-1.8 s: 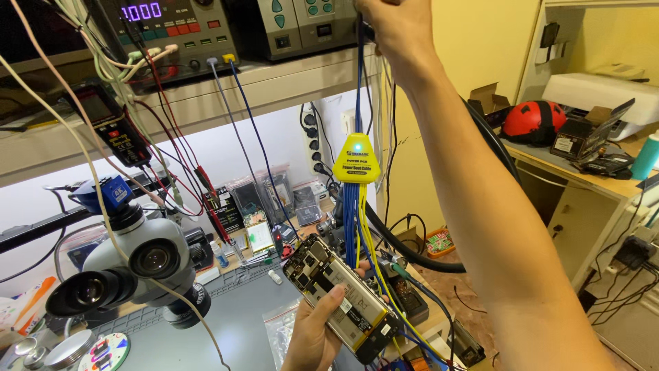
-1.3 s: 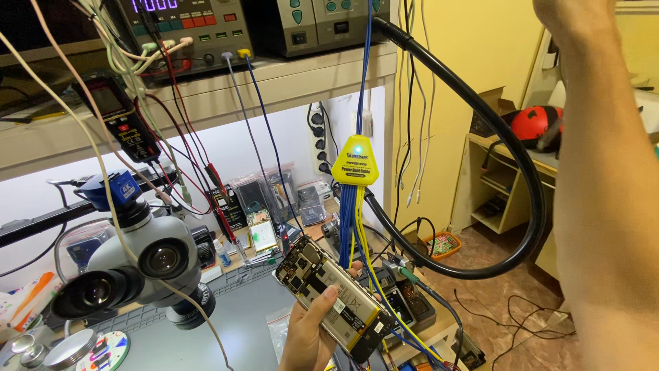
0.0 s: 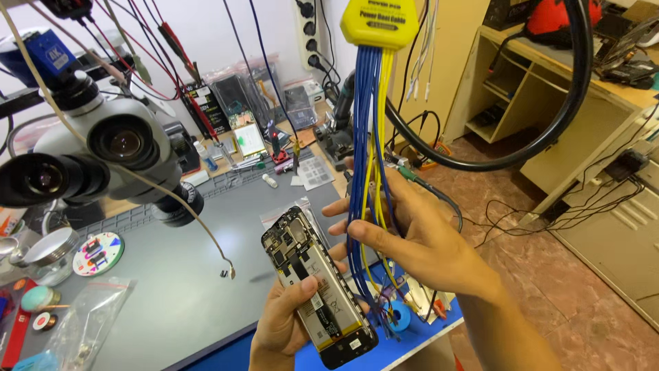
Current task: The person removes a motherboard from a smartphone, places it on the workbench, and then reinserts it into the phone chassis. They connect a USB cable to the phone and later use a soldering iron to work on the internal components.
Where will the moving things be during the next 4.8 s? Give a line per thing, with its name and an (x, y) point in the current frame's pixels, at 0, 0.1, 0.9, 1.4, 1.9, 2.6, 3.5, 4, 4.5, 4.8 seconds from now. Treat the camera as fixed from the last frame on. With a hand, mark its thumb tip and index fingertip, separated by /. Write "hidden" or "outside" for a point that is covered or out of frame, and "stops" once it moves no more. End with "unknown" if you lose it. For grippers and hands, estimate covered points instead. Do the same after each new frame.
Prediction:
opened smartphone: (317, 286) (317, 296) (316, 282) (307, 278) (295, 282) (317, 272) (319, 271) (289, 268) (283, 274) (286, 274)
yellow and blue power boot cable: (369, 134) (364, 135) (353, 140) (345, 136) (340, 137) (347, 132) (348, 131) (336, 129) stops
left hand: (316, 279)/(327, 242) (314, 290)/(332, 267) (319, 275)/(330, 259) (311, 271)/(321, 256) (299, 274)/(310, 257) (322, 268)/(330, 251) (322, 265)/(333, 247) (292, 259)/(304, 244) (285, 267)/(290, 245) (290, 267)/(298, 247)
right hand: (355, 225)/(344, 187) (346, 228)/(338, 178) (344, 233)/(333, 209) (341, 237)/(337, 232) (358, 247)/(340, 241) (341, 223)/(338, 220) (339, 222)/(339, 219) (372, 218)/(365, 211) (377, 157)/(380, 156) (375, 159)/(379, 158)

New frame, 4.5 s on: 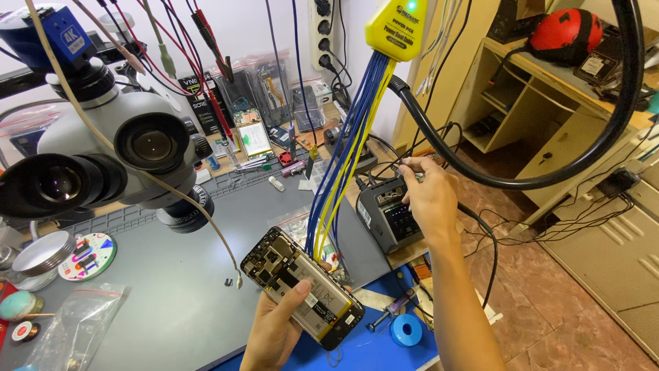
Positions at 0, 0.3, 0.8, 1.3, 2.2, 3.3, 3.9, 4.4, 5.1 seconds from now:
opened smartphone: (302, 288) (306, 288) (307, 288) (303, 291) (307, 262) (311, 259) (310, 255) (332, 279) (307, 265)
yellow and blue power boot cable: (352, 139) (353, 135) (355, 135) (349, 133) (359, 139) (363, 135) (374, 134) stops
left hand: (306, 280)/(308, 255) (312, 281)/(318, 258) (311, 282)/(317, 260) (306, 284)/(311, 260) (314, 257)/(323, 241) (314, 255)/(324, 238) (316, 249)/(326, 231) (342, 276)/(355, 258) (314, 261)/(324, 239)
right hand: (402, 167)/(403, 166) (398, 169)/(400, 168) (399, 175)/(407, 157) (406, 167)/(402, 162) (365, 261)/(355, 248) (370, 267)/(381, 246) (391, 265)/(391, 259) (384, 271)/(381, 265) (398, 249)/(394, 255)

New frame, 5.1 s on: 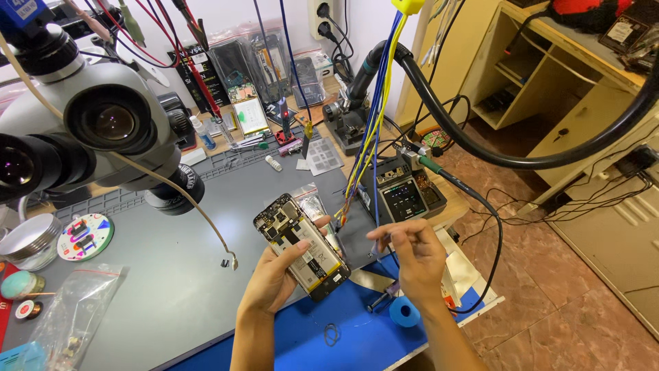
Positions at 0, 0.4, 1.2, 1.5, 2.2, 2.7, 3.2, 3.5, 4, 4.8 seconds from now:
opened smartphone: (302, 246) (293, 252) (293, 253) (295, 255) (301, 256) (303, 256) (304, 256) (305, 256) (342, 248) (305, 258)
yellow and blue power boot cable: (377, 108) (374, 106) (375, 106) (373, 106) (373, 109) (373, 108) (375, 107) (378, 108) (388, 115) (368, 113)
left hand: (308, 243)/(320, 220) (299, 246)/(315, 226) (298, 247)/(310, 225) (301, 248)/(315, 233) (307, 251)/(324, 233) (307, 251)/(322, 232) (311, 250)/(326, 230) (310, 249)/(324, 229) (348, 247)/(362, 236) (310, 256)/(326, 242)
right hand: (396, 231)/(392, 237) (361, 228)/(357, 219) (351, 226)/(349, 220) (349, 228)/(347, 219) (343, 240)/(339, 231) (345, 238)/(342, 226) (345, 237)/(343, 224) (366, 257)/(362, 243) (388, 260)/(377, 288) (392, 218)/(379, 228)

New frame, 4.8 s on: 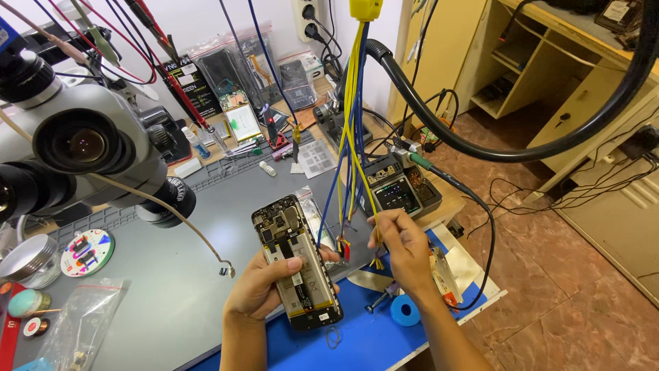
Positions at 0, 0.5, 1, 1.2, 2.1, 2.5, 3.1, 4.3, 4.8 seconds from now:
opened smartphone: (297, 263) (299, 270) (287, 258) (289, 253) (293, 249) (295, 250) (297, 257) (243, 279) (278, 241)
left hand: (301, 261)/(317, 246) (303, 270)/(318, 249) (290, 256)/(308, 239) (297, 251)/(313, 235) (305, 247)/(317, 227) (307, 247)/(319, 228) (307, 255)/(321, 239) (251, 279)/(268, 255) (295, 232)/(299, 220)
right hand: (382, 218)/(371, 229) (344, 217)/(342, 201) (372, 232)/(370, 230) (380, 229)/(373, 229) (377, 220)/(370, 211) (369, 228)/(360, 217) (335, 268)/(332, 259) (332, 207)/(346, 214) (341, 230)/(344, 224)

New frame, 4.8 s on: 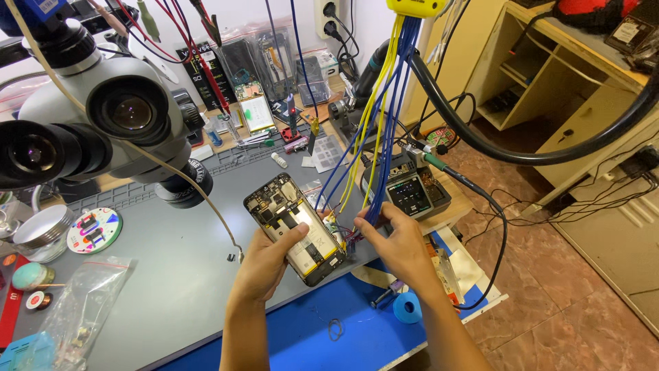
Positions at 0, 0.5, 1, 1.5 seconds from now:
opened smartphone: (295, 229) (279, 249) (300, 263) (320, 265)
yellow and blue power boot cable: (381, 111) (401, 112) (402, 109) (408, 108)
left hand: (313, 221)/(315, 210) (288, 244)/(295, 218) (307, 256)/(314, 236) (328, 258)/(336, 238)
right hand: (356, 222)/(359, 217) (369, 220)/(367, 219) (370, 231)/(370, 221) (372, 240)/(377, 233)

